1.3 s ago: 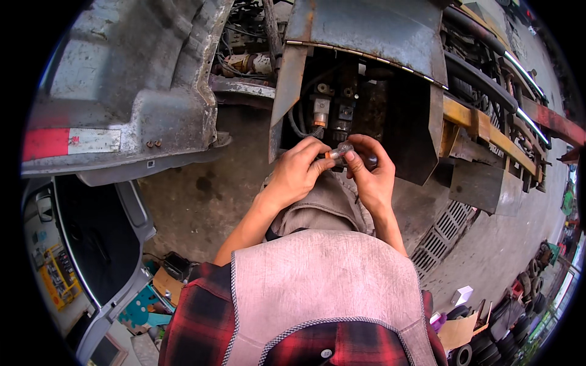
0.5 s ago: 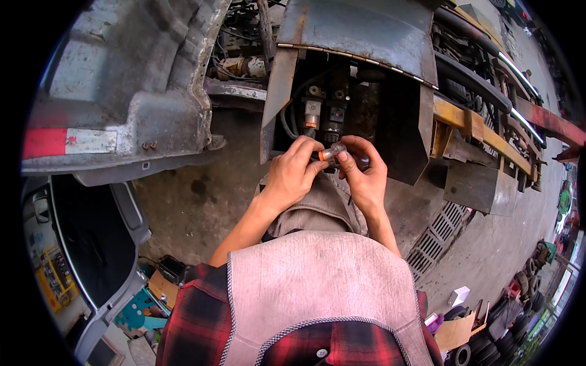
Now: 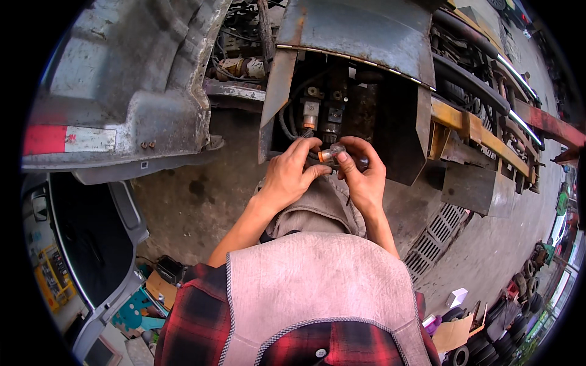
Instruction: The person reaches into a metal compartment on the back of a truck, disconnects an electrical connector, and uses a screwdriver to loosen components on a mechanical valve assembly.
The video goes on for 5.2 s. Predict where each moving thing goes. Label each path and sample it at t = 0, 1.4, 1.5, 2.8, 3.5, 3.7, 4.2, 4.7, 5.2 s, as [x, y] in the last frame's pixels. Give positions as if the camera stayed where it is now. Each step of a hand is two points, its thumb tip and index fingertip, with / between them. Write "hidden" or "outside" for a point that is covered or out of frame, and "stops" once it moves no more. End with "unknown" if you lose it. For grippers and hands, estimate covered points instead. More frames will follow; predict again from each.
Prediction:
red-handled screwdriver: [362, 162] [362, 154] [366, 151] [366, 122] [367, 123] [404, 115] [368, 102] [367, 102] [370, 88]
grey electrical connector with orange collar: [331, 153] [334, 146] [336, 143] [339, 114] [333, 116] [331, 115] [339, 113] [341, 112] hidden
left hand: [321, 161]/[317, 147] [324, 158]/[323, 147] [327, 156]/[323, 144] [345, 142]/[337, 125] [338, 154]/[333, 130] [337, 154]/[332, 128] [340, 152]/[341, 122] [342, 150]/[343, 120] [360, 121]/[356, 102]
right hand: [337, 154]/[342, 140] [338, 147]/[347, 134] [344, 141]/[351, 131] [342, 113]/[354, 103] [349, 108]/[366, 98] [411, 82]/[406, 75] [393, 63]/[384, 55] [391, 64]/[383, 57] [382, 63]/[394, 53]

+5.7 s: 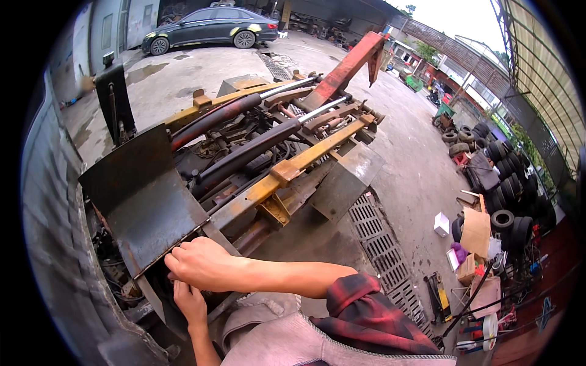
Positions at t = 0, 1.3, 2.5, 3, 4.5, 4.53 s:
left hand: [191, 277]/[189, 270] [193, 274]/[193, 271] [231, 335]/[226, 315] outside [201, 284]/[190, 273] [198, 282]/[189, 272]
right hand: [190, 277]/[184, 264] [173, 274]/[185, 257] [183, 268]/[186, 254] [182, 275]/[187, 258] stops

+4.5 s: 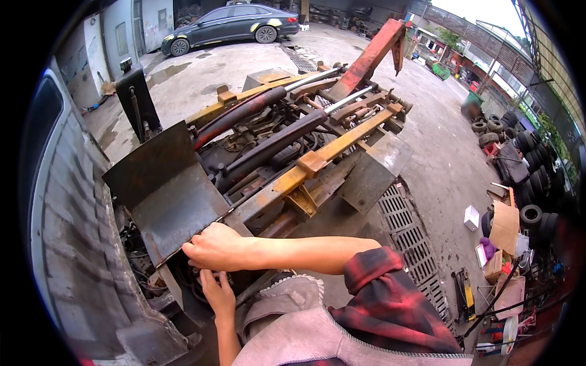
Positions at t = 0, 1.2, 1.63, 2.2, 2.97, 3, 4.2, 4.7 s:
right hand: [206, 266]/[204, 253] [208, 266]/[205, 252] [206, 265]/[201, 252] [207, 266]/[203, 256] [204, 260]/[200, 253] [206, 261]/[202, 254] [204, 238]/[204, 230] [208, 243]/[212, 237]

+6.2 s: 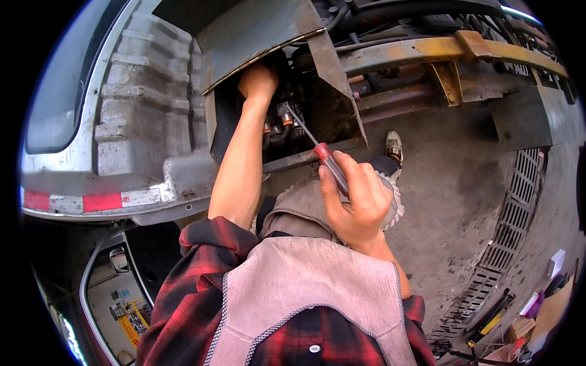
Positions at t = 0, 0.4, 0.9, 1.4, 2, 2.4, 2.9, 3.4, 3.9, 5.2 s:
red-handled screwdriver: [322, 152] [317, 151] [322, 149] [320, 148] [321, 145] [325, 145] [323, 142] [320, 141] [319, 140] [329, 145]
left hand: [276, 58]/[259, 60] [279, 61]/[262, 66] [280, 65]/[265, 71] [281, 62]/[266, 71] [285, 65]/[268, 66] [283, 70]/[272, 69] [283, 72]/[272, 68] [284, 69]/[273, 68] [283, 65]/[271, 64] [272, 81]/[266, 83]
right hand: [324, 170]/[338, 154] [321, 167]/[332, 150] [324, 165]/[337, 150] [324, 163]/[335, 148] [326, 158]/[337, 144] [329, 158]/[339, 145] [327, 155]/[335, 142] [324, 154]/[334, 141] [324, 152]/[333, 139] [333, 156]/[343, 143]

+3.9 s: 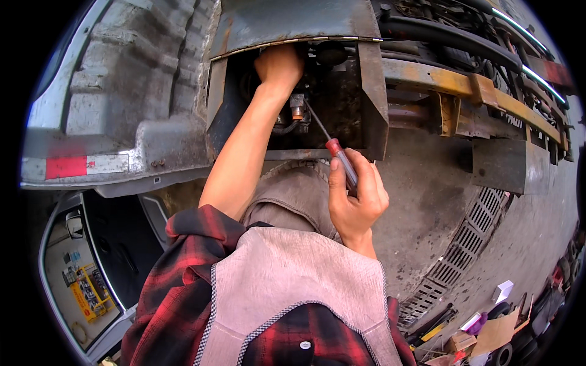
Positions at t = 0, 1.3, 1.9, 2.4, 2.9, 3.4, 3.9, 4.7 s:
red-handled screwdriver: [333, 147] [341, 154] [333, 138] [322, 96] [314, 76] [322, 96] [325, 105] [330, 83]
left hand: [301, 50]/[287, 44] [286, 64]/[277, 63] [290, 69]/[284, 66] [287, 65]/[280, 64] [284, 63]/[276, 64] [295, 52]/[276, 53] [284, 56]/[274, 60] [274, 50]/[269, 58]
right hand: [335, 160]/[350, 151] [342, 166]/[357, 157] [333, 150]/[349, 139] [321, 109]/[336, 97] [314, 86]/[322, 77] [322, 109]/[334, 100] [321, 120]/[335, 109] [335, 95]/[343, 87]

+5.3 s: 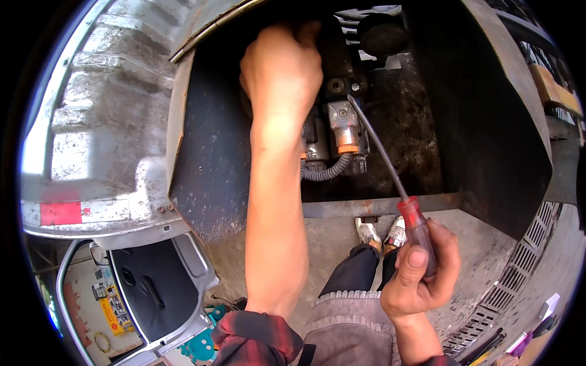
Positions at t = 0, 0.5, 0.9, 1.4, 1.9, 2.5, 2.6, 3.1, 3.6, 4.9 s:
red-handled screwdriver: [409, 209] [396, 101] [378, 86] [378, 91] [379, 100] [381, 101] [381, 101] [379, 100] [389, 100] [399, 109]
left hand: [309, 29]/[294, 30] [301, 31]/[296, 37] [288, 36]/[289, 37] [292, 37]/[295, 43] [300, 36]/[299, 57] [296, 38]/[297, 50] [296, 38]/[297, 47] [292, 36]/[299, 42] [293, 37]/[292, 41] [308, 38]/[298, 45]
right hand: [403, 251]/[427, 223] [401, 136]/[421, 117] [390, 114]/[402, 95] [391, 119]/[402, 101] [392, 122]/[402, 105] [396, 126]/[407, 108] [394, 126]/[406, 108] [394, 126]/[400, 110] [405, 127]/[412, 110] [405, 141]/[424, 123]

